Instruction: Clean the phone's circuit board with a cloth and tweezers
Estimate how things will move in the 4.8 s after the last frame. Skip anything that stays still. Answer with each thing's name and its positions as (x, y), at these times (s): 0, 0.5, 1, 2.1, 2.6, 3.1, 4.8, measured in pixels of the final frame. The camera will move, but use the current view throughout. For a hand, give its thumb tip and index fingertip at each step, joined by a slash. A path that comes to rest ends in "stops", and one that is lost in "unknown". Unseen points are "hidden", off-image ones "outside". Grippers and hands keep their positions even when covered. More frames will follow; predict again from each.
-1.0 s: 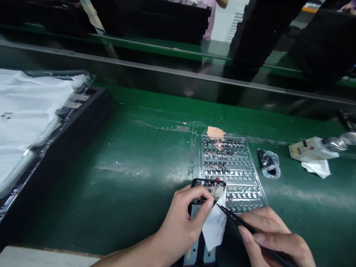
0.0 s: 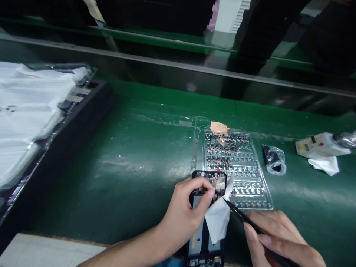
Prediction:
opened black smartphone: (206, 217) (206, 217) (206, 219) (207, 219) (206, 219) (206, 219) (219, 229)
white cleaning cloth: (219, 217) (218, 214) (218, 215) (219, 217) (217, 216) (218, 215) (268, 230)
black tweezers: (260, 234) (258, 233) (258, 234) (260, 235) (256, 233) (258, 235) outside
left hand: (212, 189)/(213, 202) (213, 192)/(216, 204) (214, 193)/(216, 206) (214, 192)/(215, 206) (213, 194)/(216, 205) (214, 194)/(216, 205) (225, 204)/(222, 217)
right hand: (245, 222)/(244, 216) (245, 227)/(244, 224) (242, 221)/(241, 221) (245, 228)/(257, 248) (240, 223)/(240, 230) (238, 225)/(242, 230) (341, 233)/(355, 252)

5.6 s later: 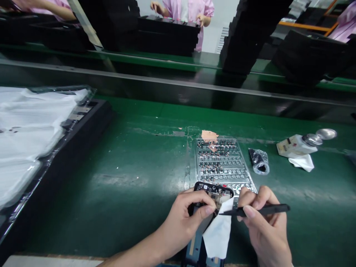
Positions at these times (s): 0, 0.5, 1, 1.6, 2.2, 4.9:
white cleaning cloth: (219, 231) (249, 202) (266, 185) (266, 185) (266, 185) (248, 233)
black tweezers: (256, 211) (280, 202) (295, 197) (279, 205) (272, 200) (301, 205)
left hand: (215, 204)/(215, 217) (215, 204)/(214, 216) (214, 199)/(211, 210) (215, 199)/(212, 209) (212, 199)/(211, 211) (215, 203)/(211, 217)

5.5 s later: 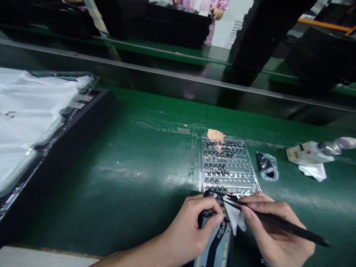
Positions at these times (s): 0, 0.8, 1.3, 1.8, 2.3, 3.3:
opened black smartphone: (214, 236) (214, 238) (213, 238) (217, 231) (217, 234) (217, 249)
white cleaning cloth: (235, 215) (232, 214) (233, 214) (262, 204) (280, 198) (280, 198)
black tweezers: (278, 222) (271, 220) (272, 210) hidden hidden (247, 213)
left hand: (222, 215)/(222, 228) (221, 216)/(220, 228) (221, 216)/(220, 229) (220, 209)/(217, 222) (220, 211)/(217, 224) (211, 210)/(219, 208)
right hand: (243, 211)/(250, 211) (237, 210)/(247, 211) (246, 202)/(257, 207) unknown

